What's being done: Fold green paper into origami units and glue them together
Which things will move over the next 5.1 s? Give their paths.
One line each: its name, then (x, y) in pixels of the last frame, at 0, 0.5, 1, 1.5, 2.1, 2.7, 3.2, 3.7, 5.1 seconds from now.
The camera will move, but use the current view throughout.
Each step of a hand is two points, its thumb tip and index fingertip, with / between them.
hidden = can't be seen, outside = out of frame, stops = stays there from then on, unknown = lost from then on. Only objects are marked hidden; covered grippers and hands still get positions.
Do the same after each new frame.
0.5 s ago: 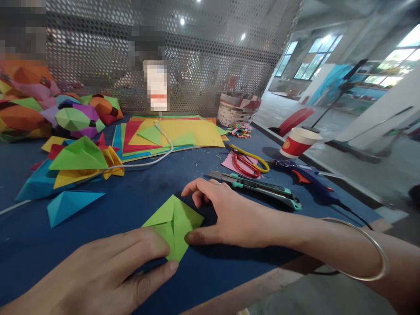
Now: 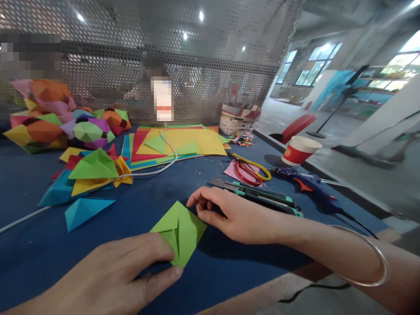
green origami paper: (178, 233) (177, 232) (170, 226) (167, 208) (172, 199) (168, 217) (175, 205) (170, 201) (172, 231)
left hand: (162, 267)/(180, 270) (161, 231)/(170, 199) (169, 213)/(144, 236) (166, 208)/(154, 230) (163, 205)/(161, 217) (150, 213)/(158, 210) (153, 213)/(168, 209) (154, 215)/(164, 214) (148, 253)/(174, 238)
right hand: (197, 217)/(187, 209) (182, 263)/(193, 220) (184, 208)/(184, 209) (186, 219)/(179, 168) (189, 195)/(174, 189) (180, 207)/(164, 199) (196, 192)/(186, 195) (187, 197)/(184, 192) (182, 257)/(175, 251)

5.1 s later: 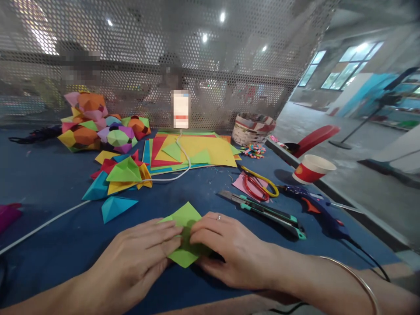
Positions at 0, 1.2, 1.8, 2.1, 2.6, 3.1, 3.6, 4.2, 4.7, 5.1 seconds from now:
green origami paper: (186, 234) (186, 224) (181, 230) (181, 231) (180, 233) (181, 235) (181, 234) (182, 232) (181, 230) (184, 233)
left hand: (166, 250)/(187, 241) (165, 228)/(156, 244) (161, 231)/(152, 252) (165, 236)/(170, 244) (168, 223)/(162, 240) (166, 221)/(162, 240) (166, 221)/(164, 235) (157, 255)/(188, 257) (155, 255)/(187, 255) (152, 263)/(186, 260)
right hand: (193, 257)/(187, 251) (196, 223)/(207, 238) (191, 232)/(204, 242) (192, 232)/(203, 246) (189, 220)/(202, 234) (192, 224)/(200, 231) (192, 223)/(199, 229) (189, 224)/(198, 228) (189, 240)/(189, 213) (198, 247)/(198, 211)

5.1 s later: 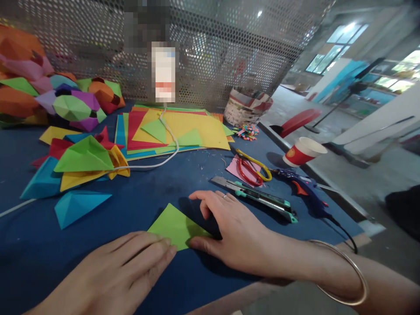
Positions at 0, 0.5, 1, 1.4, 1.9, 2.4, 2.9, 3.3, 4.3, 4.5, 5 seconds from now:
green origami paper: (173, 229) (173, 229) (171, 230) (168, 235) (167, 238) (168, 242) (191, 242) (184, 238) (174, 229) (171, 229) (170, 228)
left hand: (133, 271)/(176, 261) (140, 262)/(178, 256) (131, 273)/(177, 259) (73, 309)/(128, 270) (72, 289)/(119, 272) (176, 222)/(168, 224) (162, 226)/(174, 232) (149, 237)/(178, 239) (146, 228)/(136, 259) (143, 228)/(135, 260) (144, 225)/(132, 257)
right hand: (190, 243)/(189, 202) (210, 236)/(190, 206) (199, 246)/(180, 247) (203, 244)/(181, 248) (205, 242)/(180, 249) (206, 247)/(177, 249) (203, 247)/(196, 233) (207, 229)/(205, 240) (184, 232)/(202, 237) (185, 221)/(204, 232) (187, 215)/(204, 228)

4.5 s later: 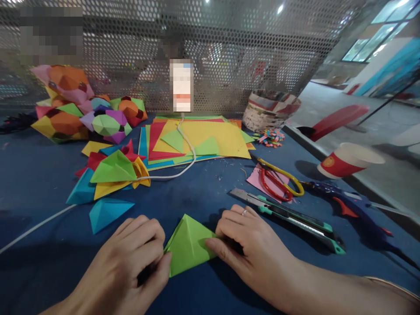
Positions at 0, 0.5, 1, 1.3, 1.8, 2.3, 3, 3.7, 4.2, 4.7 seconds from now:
green origami paper: (188, 246) (187, 244) (187, 243) (189, 241) (191, 241) (193, 241) (188, 246) (187, 252) (186, 252) (199, 249)
left hand: (161, 242)/(153, 276) (162, 240)/(151, 273) (162, 240)/(158, 261) (172, 276)/(201, 268) (162, 269)/(200, 264) (169, 266)/(199, 264) (134, 287)/(180, 278) (121, 268)/(152, 268) (191, 234)/(188, 223) (179, 236)/(182, 239)
right hand: (203, 238)/(223, 252) (205, 230)/(223, 247) (205, 231)/(225, 248) (206, 229)/(224, 248) (207, 248)/(211, 226) (235, 244)/(217, 227) (227, 255)/(209, 270) (226, 257)/(208, 270) (228, 258)/(206, 269) (212, 287)/(213, 251)

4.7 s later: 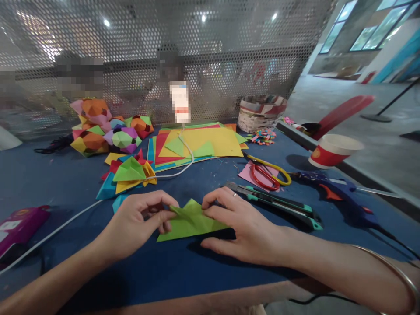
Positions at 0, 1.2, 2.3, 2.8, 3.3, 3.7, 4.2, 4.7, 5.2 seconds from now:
left hand: (176, 211)/(178, 215) (171, 233)/(181, 241) (174, 236)/(179, 242) (176, 226)/(178, 233) (176, 217)/(180, 211) (177, 217)/(180, 210) (177, 214)/(179, 211) (190, 235)/(200, 235) (173, 238)/(200, 239)
right hand: (199, 246)/(201, 223) (219, 226)/(213, 239) (203, 233)/(205, 236) (202, 226)/(214, 234) (212, 216)/(220, 220) (214, 215)/(221, 219) (215, 215)/(220, 218) (215, 215)/(203, 225) (213, 234)/(201, 240)

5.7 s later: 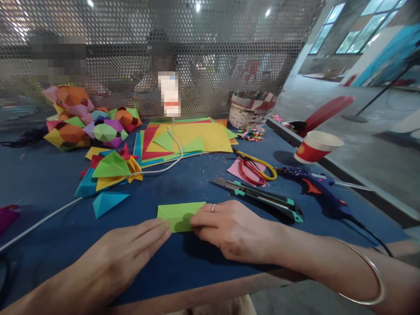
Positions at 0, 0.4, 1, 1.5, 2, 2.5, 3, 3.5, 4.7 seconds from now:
green origami paper: (182, 217) (182, 218) (184, 216) (183, 219) (187, 227) (186, 221) (184, 224) (184, 223) (190, 225)
left hand: (137, 247)/(174, 236) (123, 245)/(169, 235) (131, 234)/(160, 240) (177, 210)/(185, 204) (156, 213)/(168, 229) (165, 232)/(179, 235) (167, 219)/(156, 241) (168, 213)/(153, 235) unknown
right hand: (205, 231)/(205, 243) (211, 232)/(214, 242) (217, 218)/(210, 230) (217, 203)/(195, 194) (211, 213)/(200, 226) (201, 226)/(204, 230) (193, 218)/(208, 225) (195, 215)/(210, 222) (200, 215)/(211, 220)

